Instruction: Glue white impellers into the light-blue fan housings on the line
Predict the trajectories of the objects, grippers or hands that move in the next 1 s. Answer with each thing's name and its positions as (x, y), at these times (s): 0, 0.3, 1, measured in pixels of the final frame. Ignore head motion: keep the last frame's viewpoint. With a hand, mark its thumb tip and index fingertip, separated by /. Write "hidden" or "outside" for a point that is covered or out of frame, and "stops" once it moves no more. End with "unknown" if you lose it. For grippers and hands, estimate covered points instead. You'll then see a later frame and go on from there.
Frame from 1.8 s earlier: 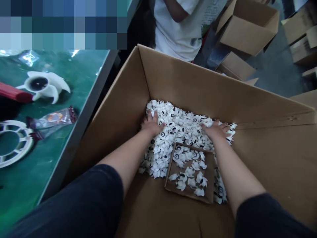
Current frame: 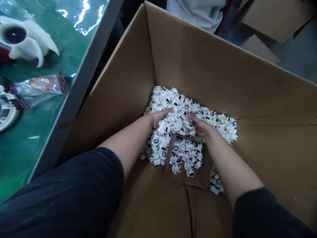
left hand: (173, 109)/(172, 120) (178, 114)/(177, 121) (168, 101)/(159, 91)

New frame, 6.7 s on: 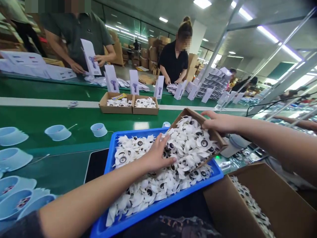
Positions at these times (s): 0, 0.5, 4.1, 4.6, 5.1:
small cardboard tray: (194, 141) (186, 134) outside stops
handful of white impellers: hidden hidden (241, 203) (245, 204) (258, 206)
left hand: (177, 160)/(168, 136) (171, 168)/(171, 137) (244, 194)/(238, 192) (252, 196)/(243, 200) (267, 202)/(256, 202)
right hand: (202, 128)/(201, 118) (172, 133)/(178, 111) (254, 207)/(258, 215) (255, 206)/(254, 209) (262, 198)/(258, 198)

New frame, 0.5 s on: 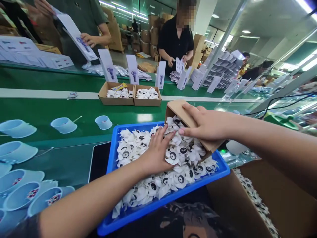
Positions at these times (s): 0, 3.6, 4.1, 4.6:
small cardboard tray: (192, 129) (248, 224) stops
handful of white impellers: hidden (241, 191) (244, 193) (258, 196)
left hand: (175, 163)/(175, 132) (245, 184)/(238, 182) (252, 186)/(242, 189) (267, 192)/(256, 192)
right hand: (177, 129)/(184, 103) (253, 196)/(256, 202) (254, 195)/(252, 197) (263, 189)/(259, 189)

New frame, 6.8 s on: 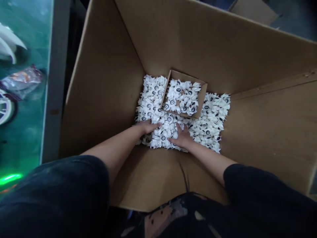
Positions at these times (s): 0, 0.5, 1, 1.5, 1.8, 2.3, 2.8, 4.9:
handful of white impellers: (163, 135) (163, 138) (167, 140) (167, 139) (168, 138) (187, 92) hidden hidden
left hand: (161, 123)/(150, 121) (166, 125)/(158, 127) (168, 122)/(168, 134) (166, 122)/(169, 133) (169, 125)/(168, 132) (182, 89)/(175, 86) (160, 111)/(154, 101) (172, 122)/(165, 126)
right hand: (167, 138)/(177, 124) (167, 134)/(176, 125) (167, 130)/(174, 123) (165, 134)/(171, 125) (160, 138)/(167, 123) (181, 110)/(197, 81) (207, 111)/(217, 103) (199, 138)/(203, 134)

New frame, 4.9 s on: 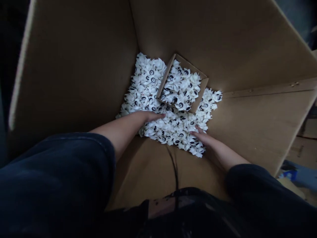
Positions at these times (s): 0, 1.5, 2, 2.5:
handful of white impellers: (174, 131) (169, 136) (169, 140) (180, 115)
left hand: (166, 115)/(157, 117) (173, 121)/(170, 128) (175, 126)/(170, 125) (189, 99)/(180, 96)
right hand: (191, 131)/(194, 128) (179, 128)/(182, 124) (180, 128)/(179, 122) (198, 102)/(194, 94)

